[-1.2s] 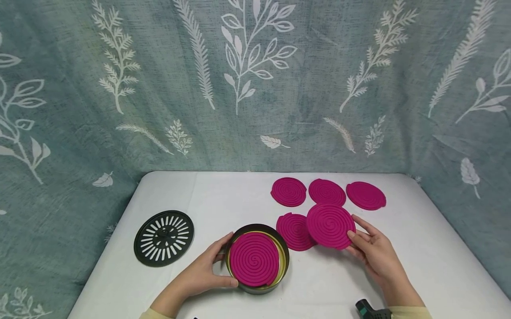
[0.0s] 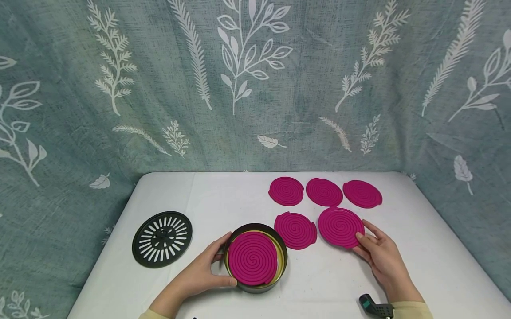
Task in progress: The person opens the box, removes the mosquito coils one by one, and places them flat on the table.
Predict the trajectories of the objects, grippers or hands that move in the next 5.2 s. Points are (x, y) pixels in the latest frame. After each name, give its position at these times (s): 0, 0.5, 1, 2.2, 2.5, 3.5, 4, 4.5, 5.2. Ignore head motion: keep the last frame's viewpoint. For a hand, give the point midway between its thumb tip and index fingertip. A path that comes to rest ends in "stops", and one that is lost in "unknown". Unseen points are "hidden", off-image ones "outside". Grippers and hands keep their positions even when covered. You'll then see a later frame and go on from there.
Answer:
right hand: (362, 223) (363, 225) (372, 225) (380, 224) (377, 221) (328, 214) (302, 217) (285, 220) (266, 227)

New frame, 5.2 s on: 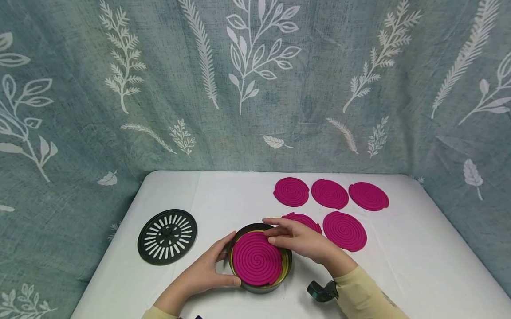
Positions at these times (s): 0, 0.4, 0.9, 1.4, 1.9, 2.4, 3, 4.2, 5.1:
magenta mosquito coil: (257, 260) (257, 260) (257, 260) (257, 259) (257, 259) (257, 259) (258, 260) (265, 247) (290, 231)
right hand: (272, 228) (266, 230) (264, 231) (266, 222) (267, 223) (267, 228) (270, 238) (283, 227) (309, 216)

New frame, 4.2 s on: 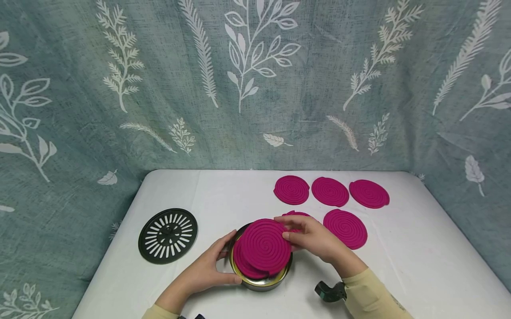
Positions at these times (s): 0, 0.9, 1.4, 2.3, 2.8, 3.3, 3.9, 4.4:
magenta mosquito coil: (266, 245) (291, 229) (309, 224) (344, 223) (361, 223) (379, 224) (397, 227) (395, 232)
right hand: (283, 226) (310, 215) (329, 212) (364, 215) (382, 217) (401, 220) (417, 227) (417, 232)

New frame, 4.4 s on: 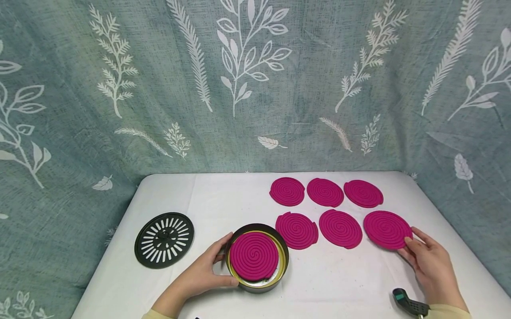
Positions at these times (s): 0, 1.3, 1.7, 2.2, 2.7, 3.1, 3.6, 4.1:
right hand: (410, 230) (422, 231) (423, 232) (418, 223) (398, 213) (376, 205) (346, 202) (320, 207)

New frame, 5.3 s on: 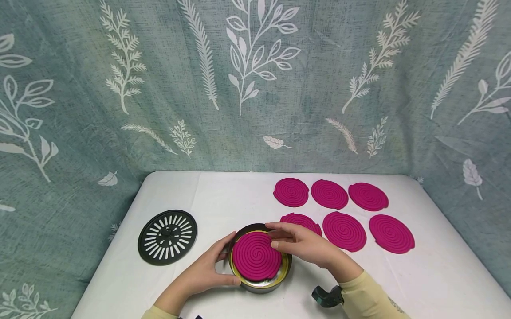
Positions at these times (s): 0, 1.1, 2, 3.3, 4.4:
right hand: (274, 232) (262, 235) (268, 229) (270, 236) (276, 232)

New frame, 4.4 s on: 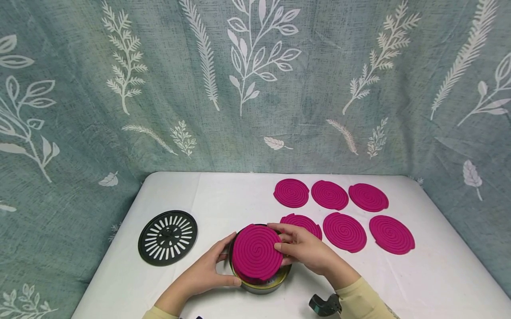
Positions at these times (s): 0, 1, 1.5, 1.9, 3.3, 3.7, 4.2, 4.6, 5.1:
magenta mosquito coil: (258, 253) (288, 239) (309, 243) (323, 246) (315, 284) stops
right hand: (276, 232) (309, 226) (332, 230) (344, 235) (330, 262) (333, 261) (343, 258) stops

